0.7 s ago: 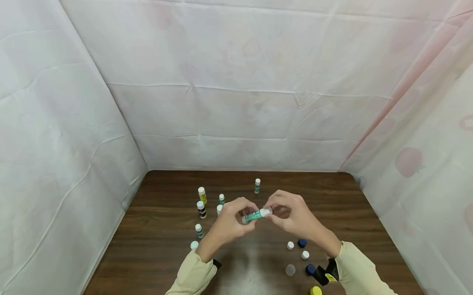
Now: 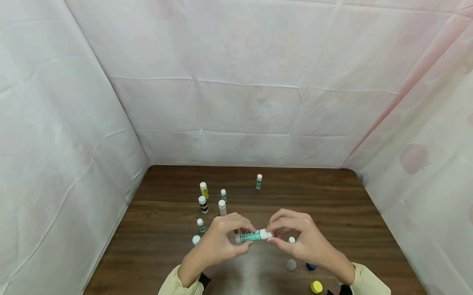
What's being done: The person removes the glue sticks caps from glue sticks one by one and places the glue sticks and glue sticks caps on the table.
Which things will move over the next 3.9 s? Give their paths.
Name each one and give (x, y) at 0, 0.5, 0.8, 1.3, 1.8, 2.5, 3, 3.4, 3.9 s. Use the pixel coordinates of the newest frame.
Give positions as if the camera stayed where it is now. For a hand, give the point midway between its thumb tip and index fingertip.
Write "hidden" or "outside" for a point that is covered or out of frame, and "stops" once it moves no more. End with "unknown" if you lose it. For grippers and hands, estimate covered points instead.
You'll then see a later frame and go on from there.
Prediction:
green and white glue stick: (251, 237) (236, 232) (231, 228) (226, 224) (223, 224) stops
white glue stick cap: (268, 234) (281, 228) (290, 229) (309, 238) (318, 253) stops
left hand: (252, 240) (236, 236) (230, 230) (226, 225) (222, 225) (220, 223) (239, 213) (251, 207) unknown
right hand: (268, 240) (282, 235) (290, 235) (310, 241) (317, 256) (319, 255) (309, 229) (294, 209) unknown

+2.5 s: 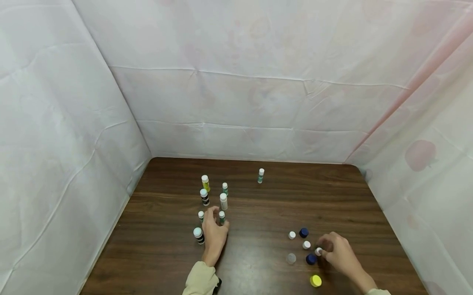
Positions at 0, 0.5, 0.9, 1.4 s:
left hand: (221, 217) (240, 208) (252, 202) unknown
right hand: (319, 251) (310, 225) (296, 205) unknown

